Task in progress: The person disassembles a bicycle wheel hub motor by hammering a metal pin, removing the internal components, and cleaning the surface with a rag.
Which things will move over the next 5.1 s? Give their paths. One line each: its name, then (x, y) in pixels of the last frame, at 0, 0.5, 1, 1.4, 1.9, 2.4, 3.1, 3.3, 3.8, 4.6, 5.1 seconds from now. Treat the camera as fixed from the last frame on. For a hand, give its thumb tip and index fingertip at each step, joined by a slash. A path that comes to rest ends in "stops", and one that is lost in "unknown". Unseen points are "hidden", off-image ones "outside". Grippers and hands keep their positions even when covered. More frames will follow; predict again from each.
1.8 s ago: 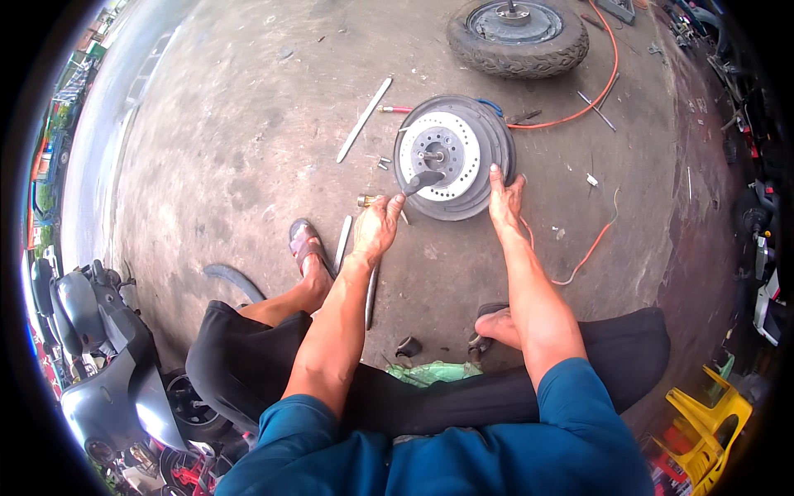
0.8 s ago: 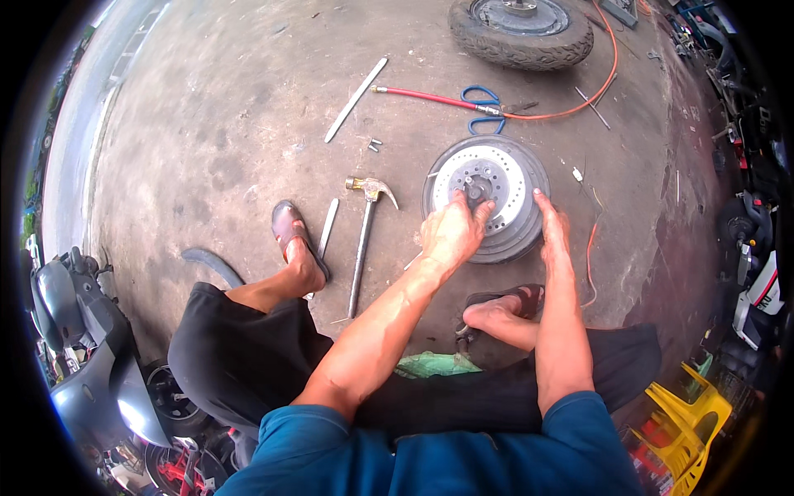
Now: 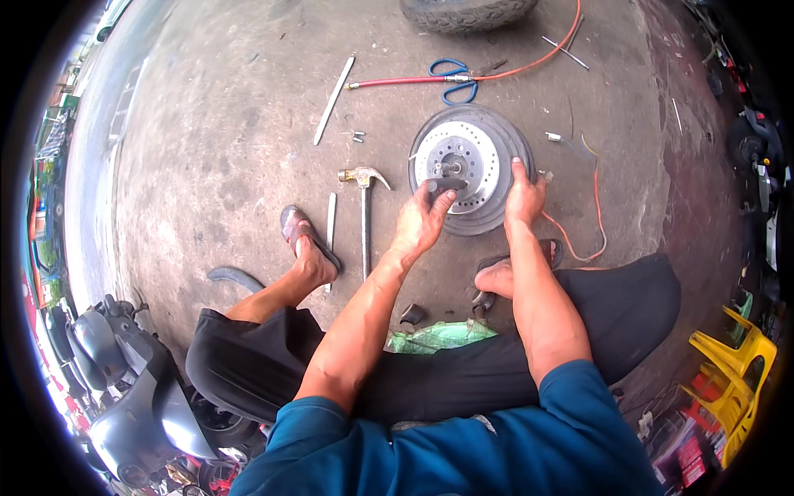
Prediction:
claw hammer with metal handle: (366, 205) (366, 205) (356, 203) (350, 212) (370, 223) (359, 225) (362, 233) (383, 221) (385, 221) (374, 214) (385, 220)
left hand: (451, 194)/(438, 183) (363, 215)/(348, 213) (368, 214)/(357, 220) (374, 222)/(365, 237) (391, 233)/(382, 250) (388, 227)/(384, 239) (391, 228)/(385, 245) (398, 228)/(390, 242) (395, 229)/(388, 241) stops

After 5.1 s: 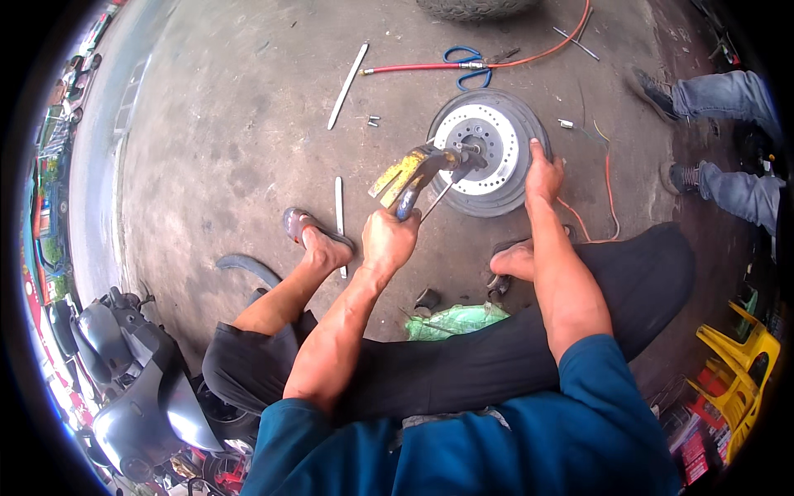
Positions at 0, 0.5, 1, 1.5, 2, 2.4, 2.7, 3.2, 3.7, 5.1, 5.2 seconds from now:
wheel hub motor with brake disc: (489, 153) (487, 148) (473, 127) (499, 129) (506, 134) (494, 118) (503, 107) (509, 102) (562, 121) (579, 133) (580, 131)
claw hammer with metal handle: (408, 198) (369, 205) (385, 159) (481, 66) (488, 45) (381, 123) (399, 164) (427, 143) stops
left hand: (416, 210)/(405, 218) (384, 214)/(377, 222) (401, 167)/(400, 174) (494, 56)/(496, 72) (499, 39)/(498, 54) (394, 123)/(389, 132) (410, 151)/(394, 161) (458, 82)/(444, 107) (531, 99)/(531, 115) (559, 140)/(548, 161) (560, 140)/(558, 153)
right hand: (537, 139)/(555, 154) (533, 134)/(551, 144) (509, 100)/(503, 114) (503, 136)/(474, 186) (525, 115)/(522, 133) (550, 127)/(546, 133) (546, 112)/(547, 125) (525, 143)/(482, 146) (612, 125)/(603, 129) (606, 122)/(598, 133) (603, 115)/(602, 129)

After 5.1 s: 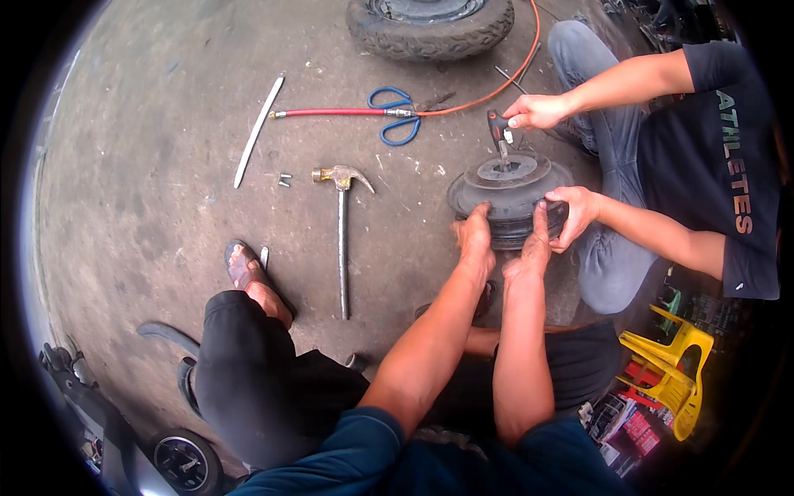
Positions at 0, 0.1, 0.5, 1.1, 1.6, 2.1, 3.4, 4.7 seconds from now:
wheel hub motor with brake disc: (510, 198) (511, 196) (514, 196) (513, 199) (513, 198) (514, 200) (506, 206) (482, 199)
left hand: (487, 203)/(470, 216) (487, 202)/(483, 210) (501, 214)/(475, 226) (477, 208)/(491, 216) (482, 209)/(490, 217) (480, 210)/(491, 218) (458, 215)/(462, 223) (436, 218)/(449, 214)
right hand: (546, 200)/(531, 202) (542, 190)/(536, 195) (543, 206)/(552, 214) (541, 208)/(547, 212) (542, 209)/(554, 212) (542, 212)/(548, 214) (531, 221)/(548, 234) (485, 209)/(515, 226)

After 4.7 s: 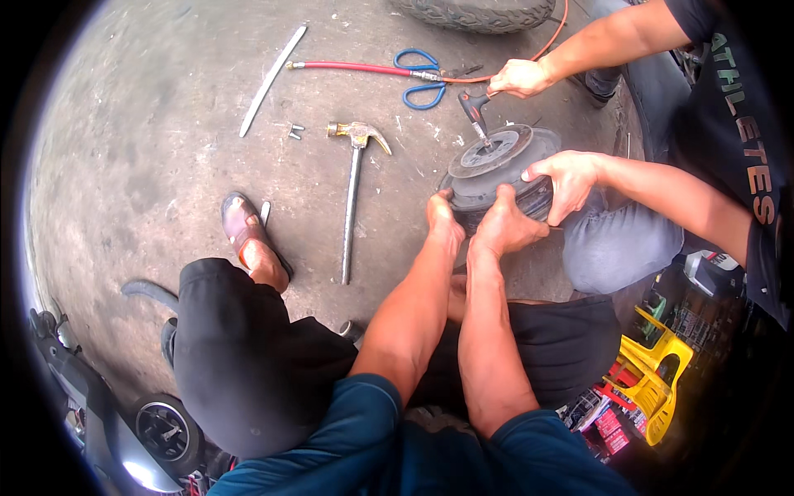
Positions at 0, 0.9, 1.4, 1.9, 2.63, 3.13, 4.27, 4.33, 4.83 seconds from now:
wheel hub motor with brake disc: (501, 175) (490, 174) (491, 172) (491, 173) (489, 173) (485, 181) (510, 206) stops
black T-handle hex wrench: (474, 105) (474, 105) (474, 105) (474, 105) (474, 105) (474, 105) (474, 105) (585, 189) (577, 214)
left hand: (450, 187)/(462, 185) (441, 197)/(455, 196) (439, 197)/(450, 194) (442, 195)/(454, 192) (439, 197)/(452, 195) (430, 199)/(448, 199) (484, 159)/(490, 120) (490, 158)/(493, 124) (491, 237)/(466, 230)
right hand: (508, 184)/(533, 206) (526, 156)/(524, 193) (550, 130)/(551, 165) (557, 127)/(560, 161) (558, 126)/(564, 156) (463, 215)/(494, 233) (530, 252)/(530, 247) (528, 253)/(525, 247) (516, 251)/(520, 250)

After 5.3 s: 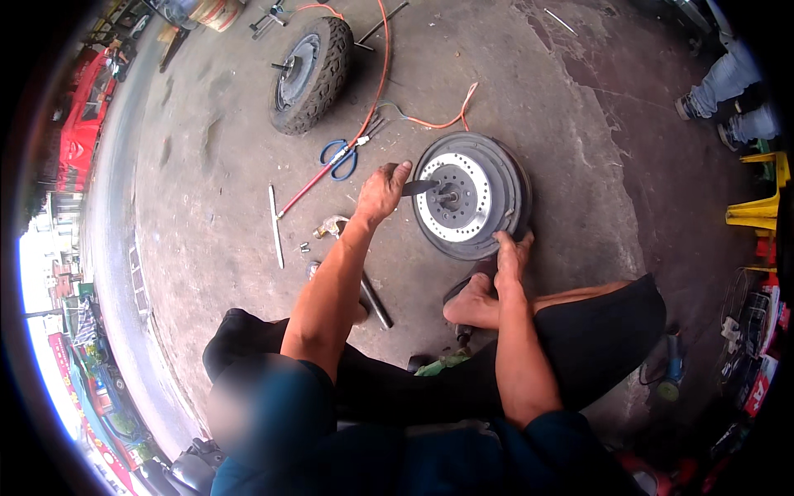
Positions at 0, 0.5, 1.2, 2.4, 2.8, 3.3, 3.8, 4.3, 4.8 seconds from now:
wheel hub motor with brake disc: (471, 196) (475, 197) (479, 199) (477, 198) (476, 197) (477, 198) (477, 199) (471, 190) (423, 172)
black T-handle hex wrench: (416, 187) (417, 145) (406, 192) (448, 165) (428, 198) (426, 196) (405, 196) (409, 203) (378, 193)
left hand: (412, 165)/(407, 175) (481, 165)/(461, 155) (471, 194)/(472, 160) (464, 177)/(454, 164) (460, 191)/(464, 198) (455, 198)/(457, 201) (443, 184)/(424, 175) (428, 193)/(425, 181) (400, 187)/(391, 181)
right hand: (499, 231)/(524, 226) (500, 232)/(525, 225) (532, 210)/(540, 203) (522, 211)/(526, 207) (527, 214)/(528, 210) (526, 213)/(528, 210) (530, 217)/(531, 213) (524, 202)/(532, 188) (446, 157)/(438, 138)

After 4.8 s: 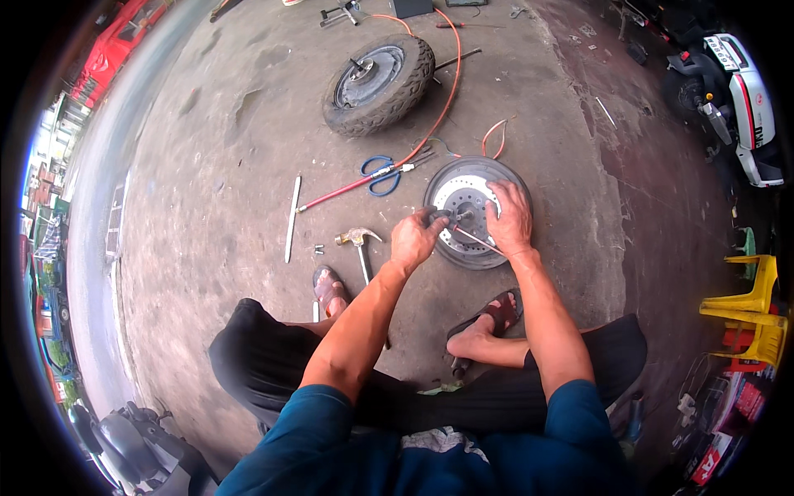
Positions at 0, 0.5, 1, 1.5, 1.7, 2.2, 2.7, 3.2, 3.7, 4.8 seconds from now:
black T-handle hex wrench: (440, 219) (451, 226) (451, 231) (464, 225) (460, 221) (467, 233) (440, 210) (401, 179) (404, 259) (416, 239)
left hand: (444, 219)/(434, 210) (457, 241)/(452, 222) (462, 232)/(446, 224) (462, 249)/(469, 226) (456, 237)/(459, 227) (459, 231)/(456, 223) (577, 36)/(573, 27) (410, 197)/(402, 182) (406, 270)/(404, 260) (396, 217)/(414, 226)
right hand: (493, 205)/(492, 185) (469, 216)/(467, 204) (470, 238)/(467, 217) (471, 227)/(469, 216) (468, 229)/(463, 213) (492, 202)/(489, 192) (497, 191)/(492, 188) (460, 225)/(456, 225) (448, 224)/(437, 221) (447, 217)/(438, 218)

